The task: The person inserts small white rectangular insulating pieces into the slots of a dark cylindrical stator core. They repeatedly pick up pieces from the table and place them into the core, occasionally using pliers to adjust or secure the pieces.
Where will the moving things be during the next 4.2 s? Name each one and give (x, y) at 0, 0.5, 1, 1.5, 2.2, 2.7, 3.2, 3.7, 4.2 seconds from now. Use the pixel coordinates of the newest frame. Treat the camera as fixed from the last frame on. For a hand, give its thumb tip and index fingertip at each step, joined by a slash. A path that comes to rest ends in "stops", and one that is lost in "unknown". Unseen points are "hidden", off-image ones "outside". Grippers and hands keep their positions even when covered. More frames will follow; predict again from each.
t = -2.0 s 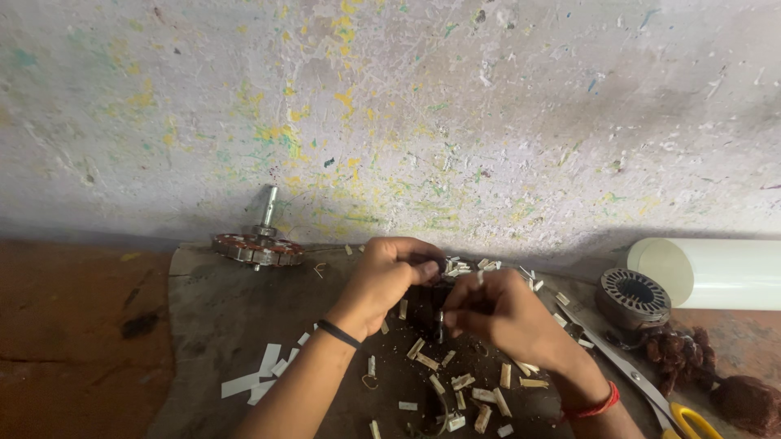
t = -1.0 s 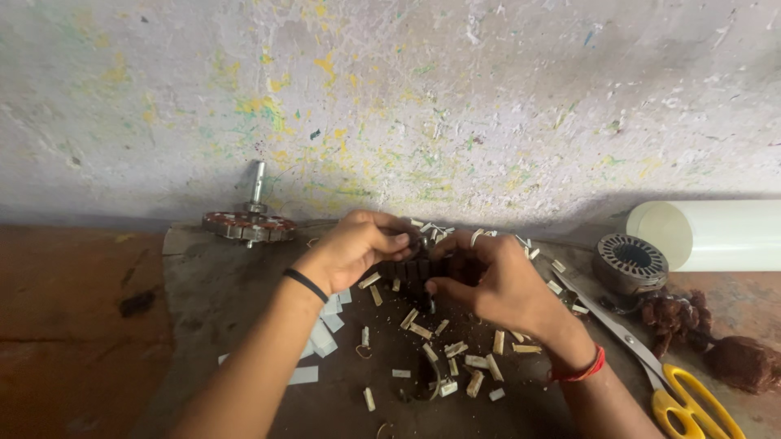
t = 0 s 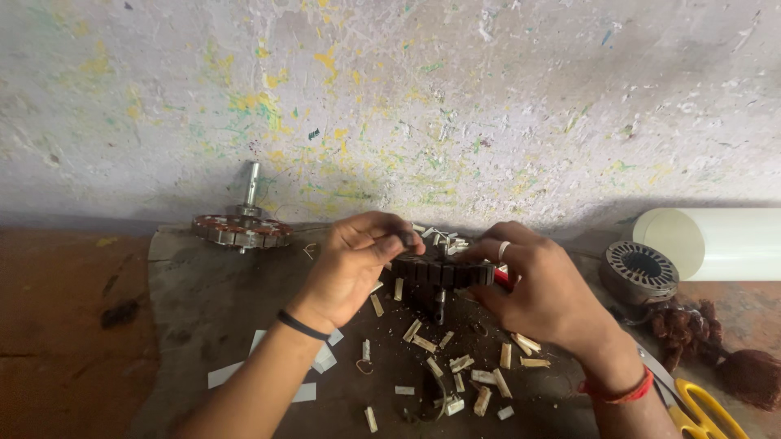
dark slotted stator core with shaft: (443, 272) (435, 271) (446, 281) (442, 283) (423, 276) (437, 279) stops
small dark wad of wire: (406, 239) (404, 243) (418, 254) (403, 267) (358, 294) (383, 253) (376, 205) (377, 205) (361, 196)
left hand: (399, 244)/(406, 231) (395, 244)/(404, 232) (410, 257)/(418, 245) (392, 264)/(405, 261) (341, 287)/(361, 277) (369, 250)/(384, 241) (366, 213)/(375, 201) (370, 211)/(376, 198) (357, 203)/(358, 188)
right hand: (484, 288)/(467, 262) (478, 287)/(466, 261) (468, 308)/(463, 264) (459, 324)/(458, 310) (427, 306)/(421, 287) (469, 258)/(473, 264) (411, 338)/(417, 344) (468, 249)/(468, 244) (424, 299)/(423, 273)

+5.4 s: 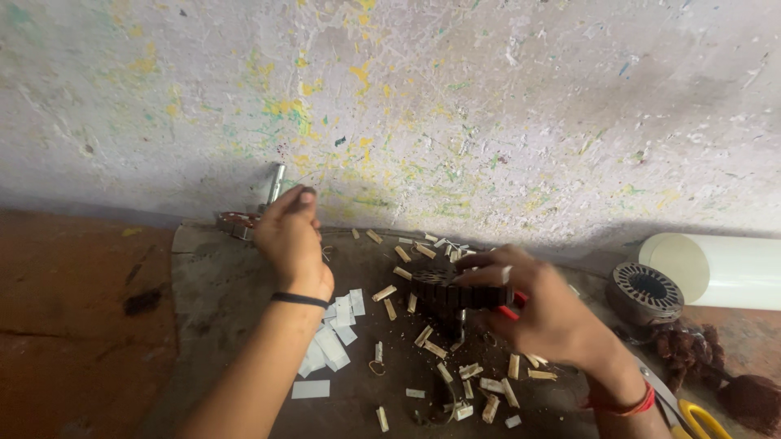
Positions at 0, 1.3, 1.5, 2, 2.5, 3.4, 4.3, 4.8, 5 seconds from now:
small dark wad of wire: (309, 193) (358, 199) (352, 199) (352, 199) (372, 206) (353, 203) (435, 250) (426, 241) (426, 239)
left hand: (311, 194)/(308, 186) (359, 203)/(358, 196) (353, 203)/(352, 197) (353, 202)/(352, 198) (372, 209)/(372, 199) (353, 205)/(351, 200) (430, 256)/(437, 251) (422, 243)/(429, 242) (423, 241)/(429, 241)
right hand: (478, 319)/(463, 281) (500, 245)/(496, 242) (503, 264)/(504, 266) (492, 300)/(493, 305) (496, 301)/(487, 301) (490, 300)/(487, 288) (523, 243)/(509, 262) (475, 327)/(461, 332) (513, 271)/(508, 288)

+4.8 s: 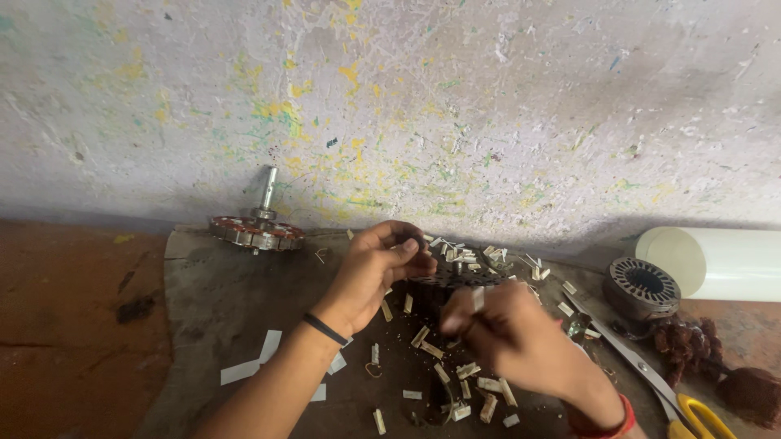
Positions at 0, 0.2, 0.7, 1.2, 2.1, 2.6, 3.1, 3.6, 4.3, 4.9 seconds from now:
small dark wad of wire: (417, 240) (417, 238) (414, 236) (408, 228) (398, 229) (419, 245) (309, 178) (297, 175) (396, 226) (409, 225)
left hand: (414, 242)/(420, 240) (415, 240)/(421, 239) (412, 239)/(417, 235) (401, 229)/(409, 227) (395, 234)/(398, 225) (412, 250)/(419, 244) (305, 185)/(310, 180) (294, 180)/(296, 175) (393, 227)/(399, 224) (405, 230)/(411, 220)
right hand: (468, 325)/(454, 331) (505, 268)/(500, 285) (452, 356)/(453, 352) (508, 256)/(500, 282) (412, 393)/(403, 382) (385, 400)/(383, 395) (480, 314)/(456, 296) (449, 323)/(427, 311) (498, 252)/(504, 257) (485, 312)/(454, 289)

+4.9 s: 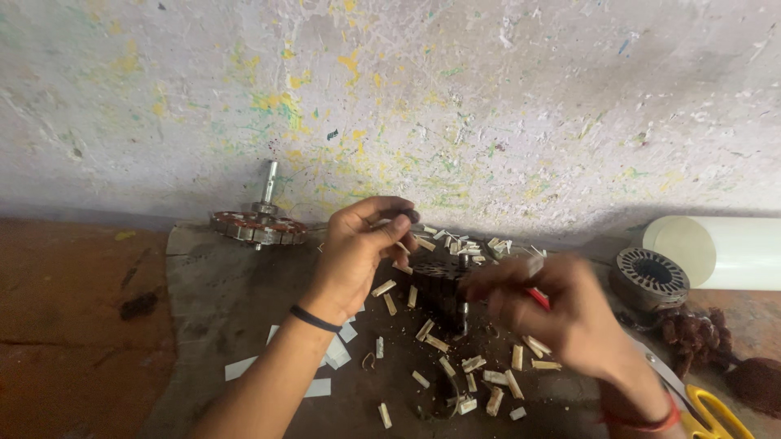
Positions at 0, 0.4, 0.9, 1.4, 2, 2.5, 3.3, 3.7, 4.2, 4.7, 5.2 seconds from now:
small dark wad of wire: (410, 216) (444, 236) (462, 264) (468, 258) (463, 251) (471, 271) (454, 249) (475, 270) (468, 277) (460, 266) (458, 271)
left hand: (405, 222)/(412, 211) (441, 244)/(442, 226) (456, 275)/(460, 261) (463, 267)/(464, 245) (456, 260)/(458, 239) (465, 281)/(465, 262) (449, 254)/(448, 236) (468, 276)/(473, 257) (463, 288)/(463, 266) (454, 270)/(455, 252) (454, 278)/(454, 258)
right hand: (488, 304)/(456, 281) (429, 292)/(438, 259) (478, 270)/(480, 259) (482, 251)/(477, 250) (467, 262)/(462, 257) (485, 262)/(486, 252) (454, 305)/(443, 299) (490, 256)/(486, 243) (473, 264)/(468, 258) (456, 282)/(452, 272) (447, 292)/(446, 290)

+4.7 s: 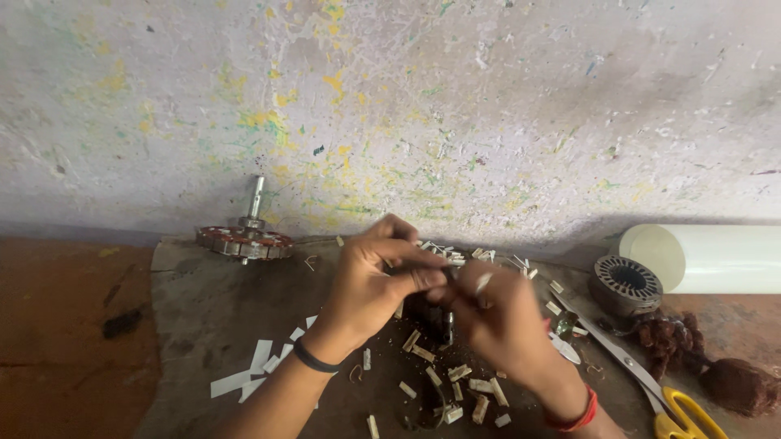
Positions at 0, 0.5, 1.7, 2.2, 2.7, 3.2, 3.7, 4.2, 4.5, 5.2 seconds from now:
dark slotted stator core with shaft: (433, 305) (433, 305) (433, 305) (433, 305) (446, 294) stops
small dark wad of wire: (448, 274) (446, 279) (451, 284) (454, 296) (439, 260) (448, 260) (438, 248) (436, 243) (449, 259) (439, 255)
left hand: (442, 278)/(443, 261) (442, 286)/(441, 267) (444, 290)/(444, 272) (447, 304)/(447, 287) (429, 263)/(432, 253) (436, 266)/(439, 253) (426, 256)/(429, 248) (431, 252)/(429, 242) (446, 264)/(445, 255) (435, 259)/(438, 251)
right hand: (444, 290)/(440, 280) (436, 300)/(435, 298) (473, 272)/(469, 267) (468, 268)/(465, 258) (461, 305)/(457, 282) (459, 281)/(458, 267) (459, 271)/(459, 262) (452, 288)/(452, 275) (474, 268)/(471, 272) (463, 261)/(459, 257)

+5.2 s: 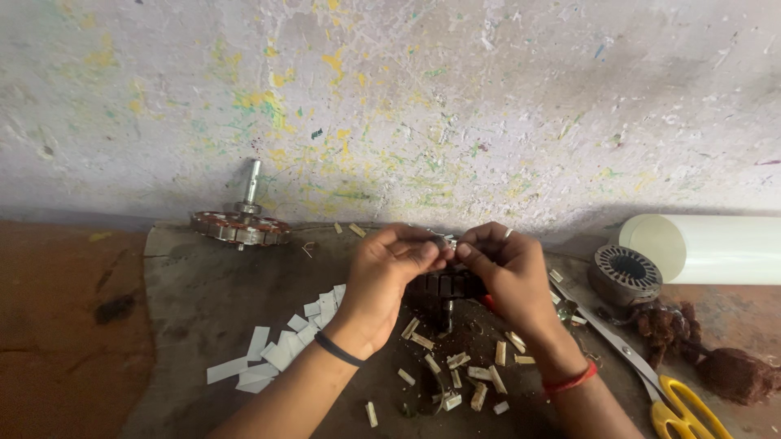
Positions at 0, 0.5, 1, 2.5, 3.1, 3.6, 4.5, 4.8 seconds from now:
small dark wad of wire: (438, 244) (404, 219) (450, 258) (410, 274) (430, 252) (422, 260) (360, 220) (377, 203)
left hand: (434, 248)/(436, 240) (400, 225)/(398, 216) (447, 264)/(444, 253) (403, 275)/(405, 259) (419, 257)/(424, 246) (413, 262)/(417, 251) (348, 225)/(355, 215) (370, 209)/(371, 205)
right hand: (461, 250)/(458, 246) (471, 265)/(456, 258) (470, 247)/(463, 262) (446, 293)/(448, 264) (481, 247)/(482, 250) (456, 335)/(456, 332) (477, 256)/(471, 258) (438, 316)/(432, 319)

